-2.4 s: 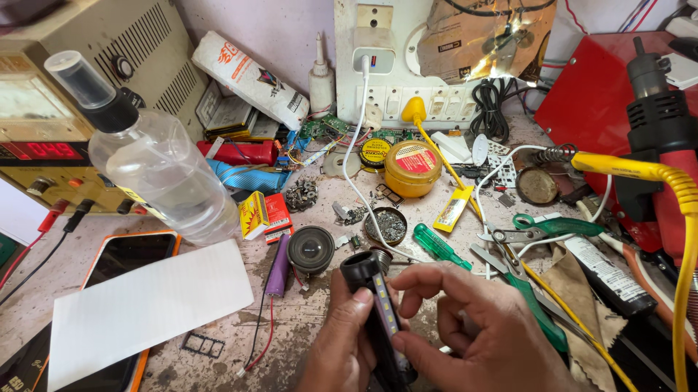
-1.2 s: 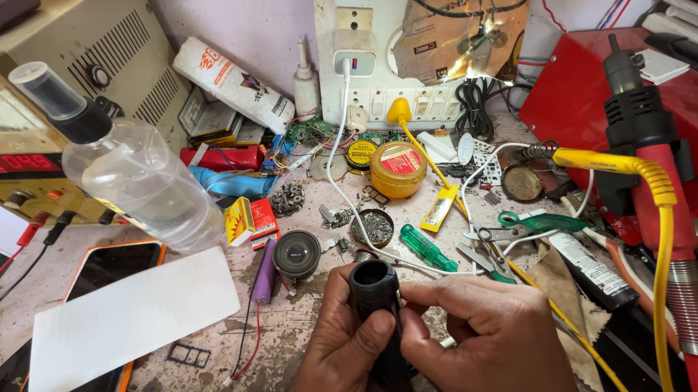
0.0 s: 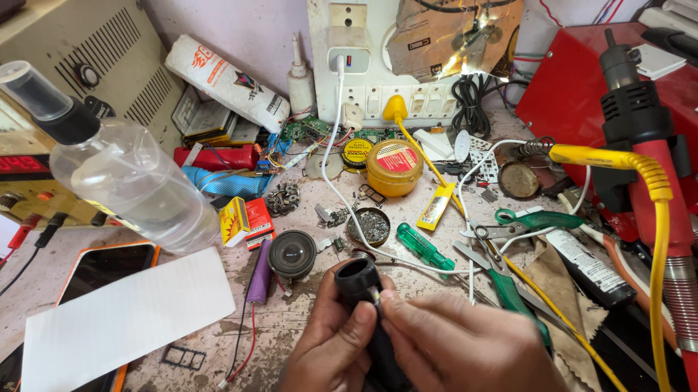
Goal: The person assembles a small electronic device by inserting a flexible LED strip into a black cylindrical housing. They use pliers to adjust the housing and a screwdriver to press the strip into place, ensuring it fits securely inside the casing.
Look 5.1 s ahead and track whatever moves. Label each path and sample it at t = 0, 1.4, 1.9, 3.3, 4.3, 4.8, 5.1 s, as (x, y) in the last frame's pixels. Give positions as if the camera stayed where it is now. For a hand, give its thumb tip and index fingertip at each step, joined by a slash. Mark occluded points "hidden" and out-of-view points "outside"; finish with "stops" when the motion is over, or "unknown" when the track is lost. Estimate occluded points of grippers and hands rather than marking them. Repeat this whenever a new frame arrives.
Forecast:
black cylindrical flashlight housing: (371, 318) (313, 343) (310, 346) (312, 338) (348, 333) (296, 313) (308, 309)
white plastic diffuser cover: hidden (357, 344) (335, 362) (346, 355) (363, 342) (317, 315) (328, 311)
left hand: (365, 306)/(369, 266) (312, 332)/(324, 288) (307, 343)/(325, 296) (318, 354)/(317, 284) (361, 338)/(355, 283) (314, 315)/(298, 265) (321, 315)/(307, 257)
right hand: (396, 324)/(391, 298) (362, 331)/(360, 266) (347, 344)/(345, 295) (346, 330)/(341, 305) (376, 307)/(372, 296) (349, 369)/(345, 343) (364, 365)/(357, 338)

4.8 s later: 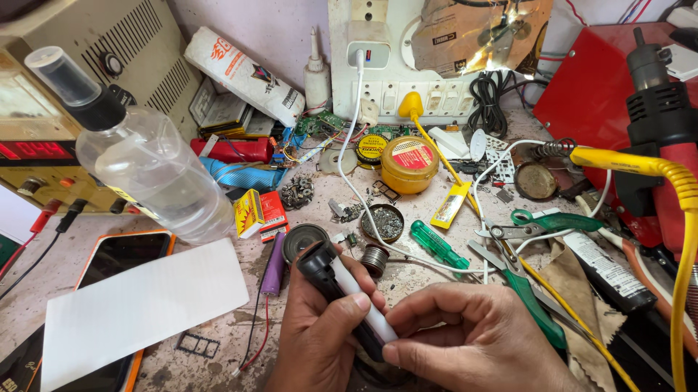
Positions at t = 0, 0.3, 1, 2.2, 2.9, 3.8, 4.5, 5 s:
black cylindrical flashlight housing: (341, 299) (353, 296) (366, 295) (354, 299) (357, 302) (386, 298) (279, 277) (338, 309)
white plastic diffuser cover: (362, 302) (374, 298) (384, 301) (363, 303) (376, 303) (402, 308) (288, 284) (349, 319)
left hand: (361, 301)/(342, 252) (370, 301)/(352, 244) (370, 307)/(370, 250) (353, 302)/(352, 251) (371, 303)/(362, 250) (403, 291)/(386, 255) (276, 269)/(266, 236) (340, 304)/(335, 256)
right hand: (396, 356)/(390, 331) (411, 353)/(401, 327) (413, 356)/(408, 322) (401, 379)/(372, 314) (394, 357)/(389, 296) (459, 305)/(442, 270) outside outside

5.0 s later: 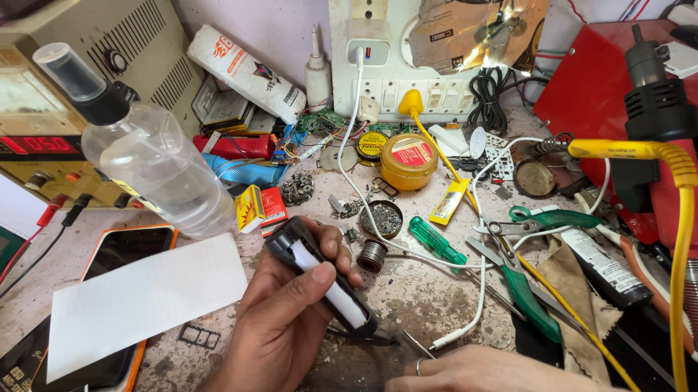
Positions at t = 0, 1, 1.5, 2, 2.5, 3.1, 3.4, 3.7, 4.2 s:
black cylindrical flashlight housing: (320, 277) (345, 290) (349, 291) (347, 290) (339, 287) (327, 293) (323, 300) (336, 291) (336, 289)
white plastic diffuser cover: (329, 285) (356, 301) (359, 303) (356, 301) (347, 298) (333, 300) (329, 308) (345, 299) (345, 299)
thin white flexible strip: hidden (369, 293) (371, 293) (362, 289) (354, 288) (339, 296) (336, 305) (353, 297) (354, 296)
left hand: (320, 270)/(319, 230) (347, 287)/(355, 247) (355, 292)/(356, 248) (358, 290)/(341, 235) (349, 292)/(332, 236) (336, 279)/(310, 234) (340, 288)/(307, 238) (361, 288)/(315, 228) (360, 280)/(317, 235)
right hand: outside (393, 313)/(379, 288) (392, 310)/(372, 293) (386, 315)/(365, 290) (374, 320)/(362, 290) (366, 342)/(353, 303) (361, 350)/(348, 312) (380, 339)/(368, 314) (375, 316)/(366, 306)

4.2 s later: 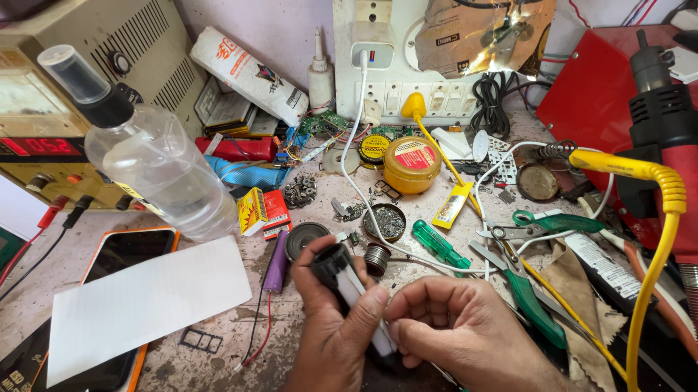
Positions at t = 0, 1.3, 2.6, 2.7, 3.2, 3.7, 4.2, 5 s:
black cylindrical flashlight housing: (353, 301) (350, 296) (378, 306) (377, 301) (362, 298) (371, 295) (378, 291) (360, 295)
white plastic diffuser cover: (363, 311) (366, 291) (390, 314) (389, 309) (376, 302) (379, 297) (388, 298) (370, 302)
thin white flexible strip: (372, 308) (371, 289) (395, 306) (394, 302) (380, 293) (386, 289) (397, 291) (379, 294)
left hand: (379, 292)/(334, 244) (373, 303)/(337, 234) (399, 325)/(372, 250) (397, 316)/(376, 256) (391, 304)/(360, 251) (388, 283)/(360, 249) (403, 289)/(373, 245) (382, 289)/(355, 247)
right hand: (394, 329)/(384, 318) (395, 320)/(385, 294) (422, 338)/(412, 324) (420, 333)/(409, 315) (408, 329)/(396, 310) (414, 324)/(397, 304) (420, 326)/(412, 313) (407, 328)/(396, 317)

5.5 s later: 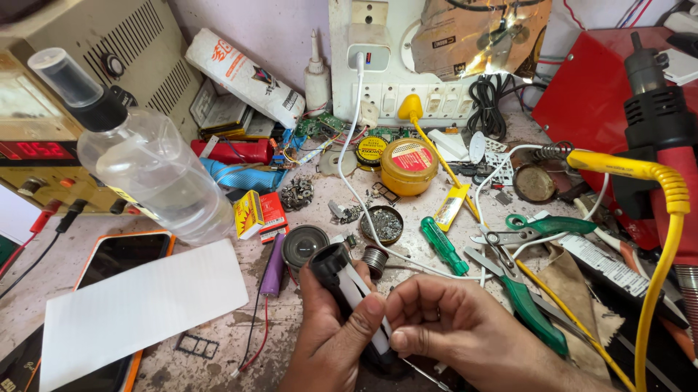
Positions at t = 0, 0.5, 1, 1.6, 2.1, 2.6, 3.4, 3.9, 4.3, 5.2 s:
black cylindrical flashlight housing: (351, 304) (348, 305) (353, 303) (348, 305) (350, 298) (348, 302) (325, 307) (297, 294) (311, 295) (340, 285)
white plastic diffuser cover: (362, 311) (359, 312) (361, 313) (350, 314) (347, 308) (340, 312) (327, 307) (310, 293) (326, 293) (355, 285)
thin white flexible strip: (371, 304) (368, 304) (370, 305) (353, 308) (351, 303) (344, 308) (333, 300) (313, 281) (328, 280) (358, 274)
left hand: (375, 296)/(349, 258) (372, 300)/(347, 259) (383, 308)/(353, 264) (381, 304)/(350, 258) (377, 301)/(353, 255) (379, 314)/(356, 262) (358, 282)/(327, 254) (312, 283)/(290, 256) (326, 289)/(304, 255) (355, 283)/(330, 246)
right hand: (398, 335)/(390, 323) (396, 332)/(385, 321) (396, 338)/(389, 325) (389, 336)/(388, 328) (381, 343)/(365, 312) (375, 357)/(376, 311) (364, 329)/(340, 310) (344, 327)/(348, 299) (352, 325)/(354, 296) (385, 315)/(385, 285)

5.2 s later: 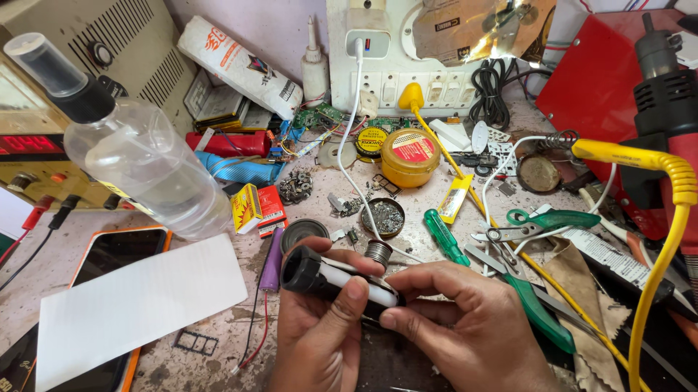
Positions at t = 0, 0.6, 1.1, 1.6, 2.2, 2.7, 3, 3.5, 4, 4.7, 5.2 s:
black cylindrical flashlight housing: (340, 286) (341, 288) (346, 288) (358, 277) (352, 288) (346, 284) (353, 281) (372, 280) (361, 287) (401, 266) (413, 270)
white plastic diffuser cover: (358, 286) (359, 295) (365, 301) (373, 285) (369, 300) (356, 295) (363, 295) (384, 292) (370, 303) (397, 281) (416, 281)
thin white flexible strip: (361, 274) (365, 282) (371, 287) (381, 274) (374, 289) (363, 288) (368, 288) (388, 282) (376, 297) (401, 276) (420, 276)
left hand: (357, 284)/(329, 243) (360, 289)/(336, 249) (376, 299)/(339, 253) (381, 281)/(356, 250) (379, 309)/(347, 257) (375, 286)/(330, 247) (383, 283)/(334, 245) (416, 288)/(369, 253) (396, 297)/(364, 259) (422, 276)/(384, 222) (416, 272)/(383, 211)
right hand: (392, 319)/(390, 285) (397, 316)/(381, 302) (401, 318)/(389, 306) (402, 319)/(404, 293) (399, 335)/(401, 306) (390, 334)/(392, 289) (398, 331)/(402, 299) (421, 326)/(422, 297) (412, 347)/(418, 319) (443, 309)/(417, 273) (457, 297)/(411, 255)

